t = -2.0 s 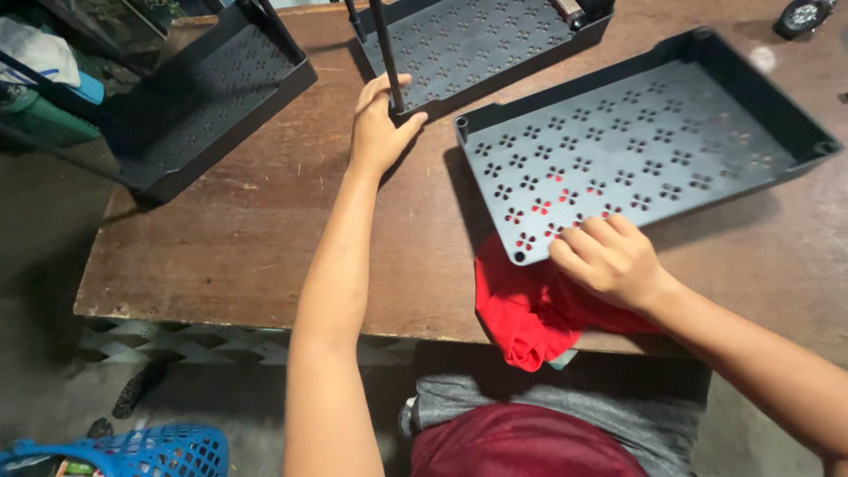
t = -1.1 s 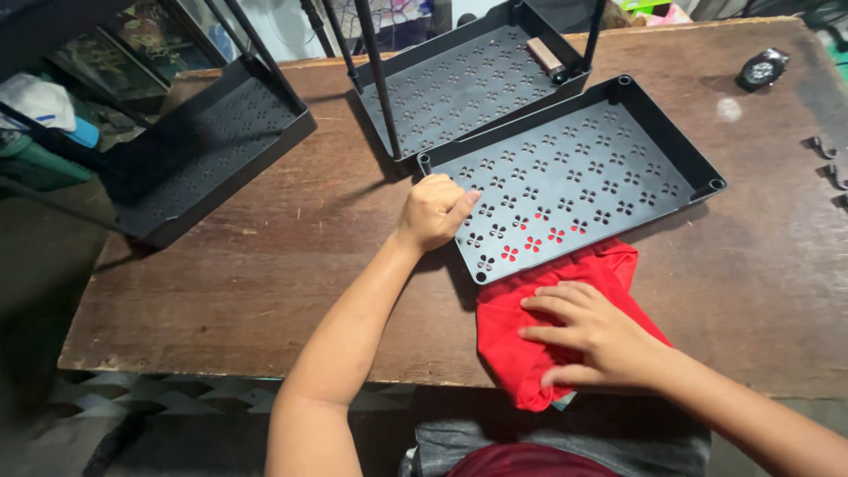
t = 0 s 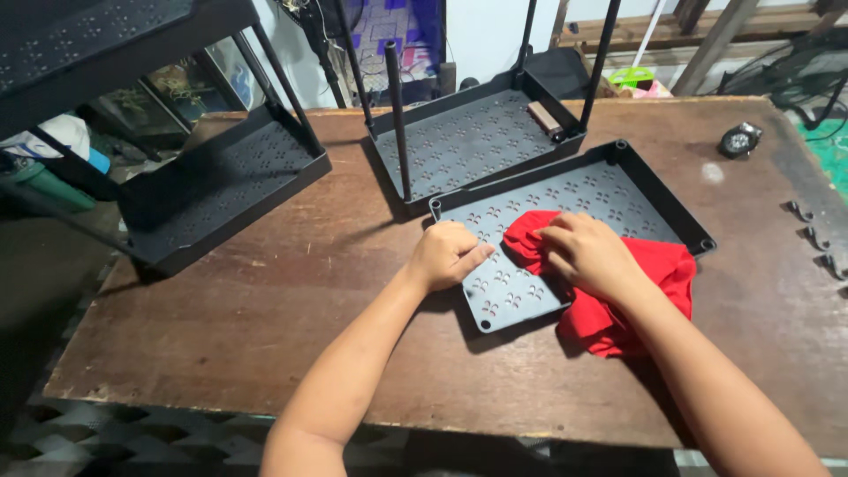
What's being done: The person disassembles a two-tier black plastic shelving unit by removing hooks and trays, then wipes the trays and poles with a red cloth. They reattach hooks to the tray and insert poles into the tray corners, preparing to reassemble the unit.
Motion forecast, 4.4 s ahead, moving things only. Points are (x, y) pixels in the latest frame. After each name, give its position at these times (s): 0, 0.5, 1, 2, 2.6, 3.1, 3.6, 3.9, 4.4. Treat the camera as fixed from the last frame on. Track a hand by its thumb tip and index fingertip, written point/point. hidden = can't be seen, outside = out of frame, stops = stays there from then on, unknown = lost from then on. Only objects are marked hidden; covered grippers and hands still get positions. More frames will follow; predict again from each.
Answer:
black perforated plastic tray: (563, 232) (568, 229) (572, 226) (601, 248) stops
red cloth: (603, 276) (602, 279) (625, 272) (575, 250) (555, 267) (588, 240) (575, 254) (603, 240) (646, 222)
left hand: (491, 252)/(462, 260) (488, 240)/(473, 239) (446, 216)/(433, 187) (472, 242)/(456, 227) (469, 242)/(456, 228) (469, 244)/(456, 228) (470, 248)/(450, 236) (468, 249)/(461, 232) (465, 241)/(480, 222)
right hand: (549, 255)/(541, 238) (553, 281)/(542, 237) (590, 240)/(591, 222) (548, 209)/(560, 185) (493, 235)/(495, 218) (565, 187)/(557, 172) (531, 205)/(520, 186) (585, 169)/(600, 158) (578, 234)/(577, 205)

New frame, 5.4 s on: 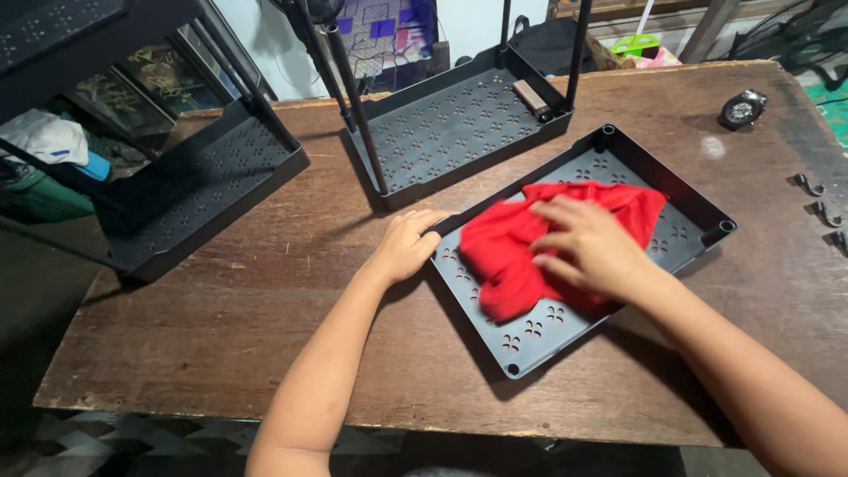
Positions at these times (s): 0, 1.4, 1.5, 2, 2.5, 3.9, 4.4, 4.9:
black perforated plastic tray: (572, 248) (568, 249) (568, 250) (571, 251) (568, 252) (544, 278) (538, 273) (549, 271)
red cloth: (550, 245) (578, 226) (529, 267) (500, 244) (528, 201) (653, 188) (627, 213) (667, 251)
left hand: (432, 235)/(451, 216) (429, 236)/(446, 215) (430, 236)/(447, 214) (438, 236)/(441, 192) (433, 232)/(434, 181) (596, 190)/(616, 141) (583, 176)/(609, 145) (586, 170)/(615, 143)
right hand: (542, 263)/(540, 246) (542, 250)/(563, 216) (518, 298)/(511, 262) (524, 237)/(503, 222) (531, 192)/(518, 175) (682, 206)/(684, 142) (612, 214)/(635, 158) (671, 250)/(704, 227)

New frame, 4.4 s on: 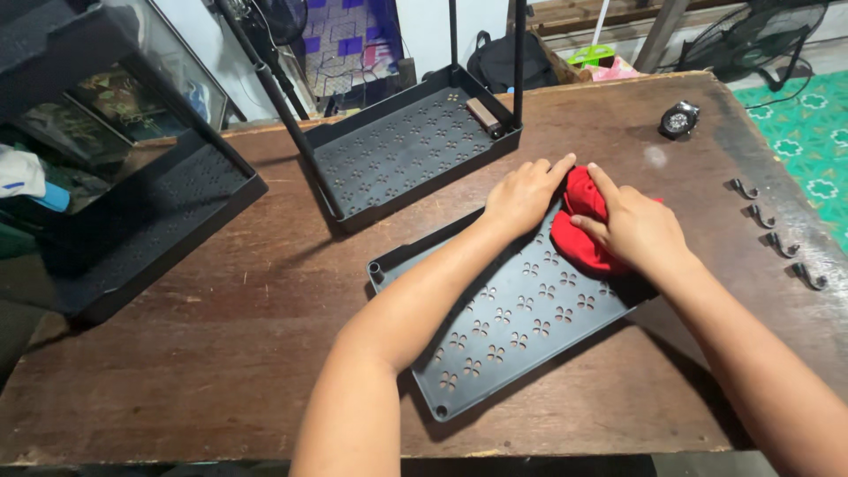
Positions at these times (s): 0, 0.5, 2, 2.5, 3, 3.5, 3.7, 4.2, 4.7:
black perforated plastic tray: (510, 285) (521, 283) (536, 360) (558, 349) (562, 337) (559, 332) (571, 320) (508, 211) (477, 278)
red cloth: (590, 223) (631, 257) (601, 243) (583, 222) (626, 327) (668, 403) (713, 331) (737, 174) (654, 234)
left hand: (547, 187)/(569, 157) (549, 181)/(575, 154) (569, 244)/(557, 213) (547, 214)/(529, 207) (547, 207)/(528, 201) (544, 202)/(524, 203) (492, 188)/(478, 200) (336, 213)/(346, 188) (308, 266)/(351, 240)
right hand: (575, 224)/(593, 169) (635, 256)/(664, 232) (613, 246)/(613, 207) (592, 231)/(598, 192) (635, 354)/(645, 294) (681, 433)/(688, 363) (735, 357)/(748, 301) (733, 189)/(724, 144) (628, 241)/(631, 217)

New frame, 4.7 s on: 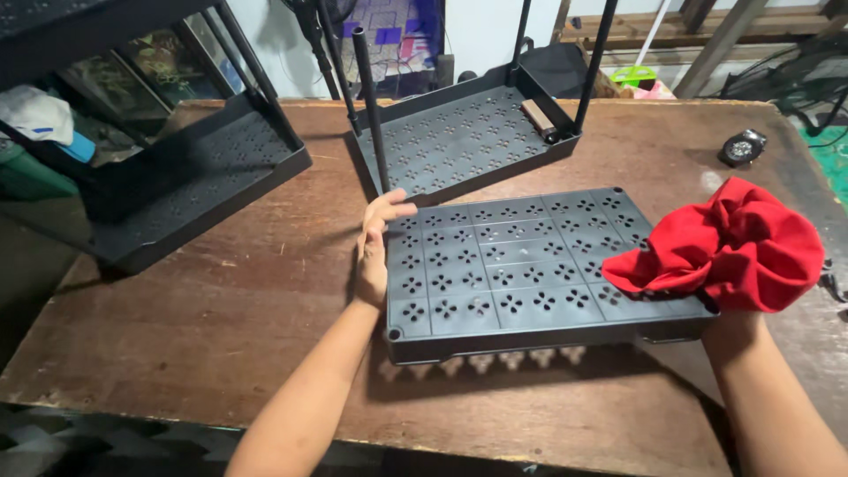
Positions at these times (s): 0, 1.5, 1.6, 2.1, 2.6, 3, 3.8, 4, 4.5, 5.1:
black perforated plastic tray: (537, 272) (530, 273) (531, 273) (533, 271) (535, 273) (542, 278) (547, 277) stops
red cloth: (729, 249) (666, 257) (668, 257) (648, 262) (639, 268) (583, 233) (469, 217) (452, 222) (478, 212) (469, 223)
left hand: (369, 237)/(407, 219) (390, 235)/(410, 216) (390, 235)/(410, 217) (403, 235)/(414, 221) (403, 234)/(415, 220) (397, 218)/(401, 210) (391, 214)/(396, 205) (386, 212)/(397, 205) (385, 214)/(398, 208) (403, 220)/(398, 211)
right hand: (700, 253)/(704, 230) (696, 247)/(663, 232) (693, 245)/(661, 237) (676, 259)/(658, 246) (663, 267)/(651, 254) (603, 242)/(584, 193) (449, 217)/(468, 197) (434, 230)/(443, 197) (446, 229)/(452, 185) (439, 243)/(450, 204)

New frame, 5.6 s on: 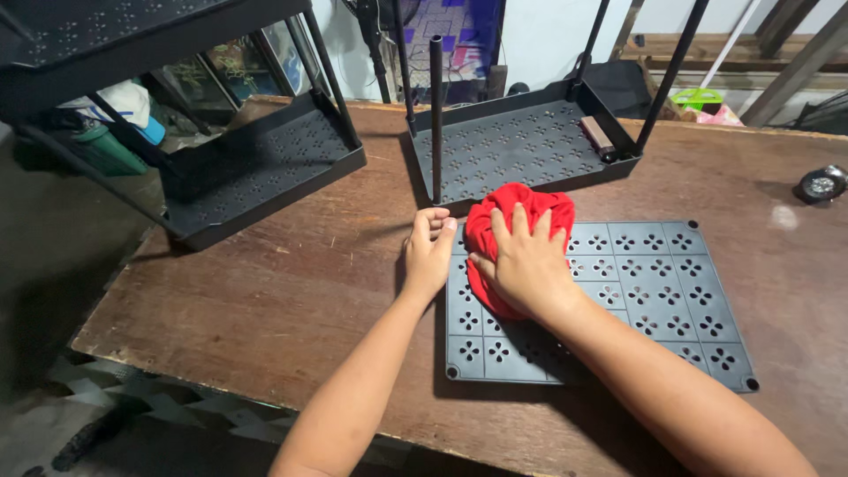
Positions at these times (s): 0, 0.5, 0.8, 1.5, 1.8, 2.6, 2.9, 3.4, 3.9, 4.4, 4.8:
black perforated plastic tray: (591, 302) (589, 300) (594, 297) (592, 303) (582, 301) (597, 316) (601, 314) (607, 319) stops
red cloth: (517, 242) (489, 250) (500, 243) (685, 231) (731, 341) (455, 360) (536, 368) (670, 353) (531, 285) (692, 267) (629, 271)
left hand: (449, 223)/(442, 215) (450, 223)/(438, 210) (485, 243)/(447, 208) (478, 241)/(462, 228) (475, 240)/(458, 227) (473, 242)/(475, 232) (478, 245)/(477, 236) (472, 241)/(479, 240) (474, 240)/(477, 237) (477, 248)/(482, 241) (468, 241)/(477, 239)
right hand: (473, 261)/(494, 209) (458, 264)/(467, 213) (479, 241)/(492, 206) (667, 222)/(695, 221) (713, 330)/(754, 316) (442, 413)/(409, 384) (552, 420)/(511, 383) (605, 436)/(601, 339) (483, 333)/(479, 266) (650, 273)/(676, 219) (553, 290)/(580, 228)

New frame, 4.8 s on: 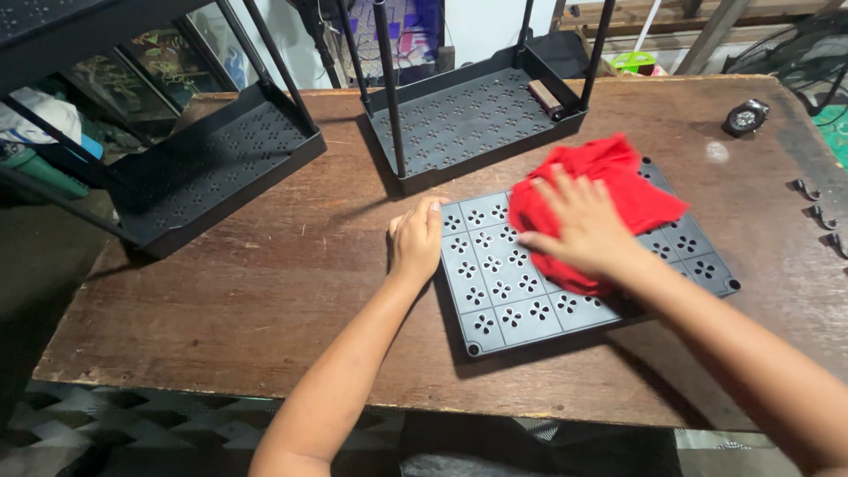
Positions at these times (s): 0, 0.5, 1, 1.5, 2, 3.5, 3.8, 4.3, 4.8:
black perforated plastic tray: (579, 256) (581, 258) (579, 256) (583, 263) (582, 257) (565, 245) (592, 231) (630, 280) (587, 269)
red cloth: (590, 212) (511, 238) (456, 270) (464, 309) (493, 303) (726, 258) (743, 249) (746, 229) (714, 234)
left hand: (435, 205)/(443, 203) (428, 207)/(442, 205) (415, 202)/(425, 193) (438, 218)/(440, 210) (437, 216)/(450, 209) (457, 238)/(431, 211) (470, 217)/(435, 163) (391, 228)/(423, 247) (401, 239)/(409, 260)
right hand: (522, 241)/(540, 178) (461, 267)/(458, 214) (424, 341)/(433, 306) (457, 364)/(449, 346) (494, 385)/(451, 321) (703, 234)/(706, 223) (753, 208)/(734, 203) (785, 211)/(753, 203) (755, 212)/(730, 207)

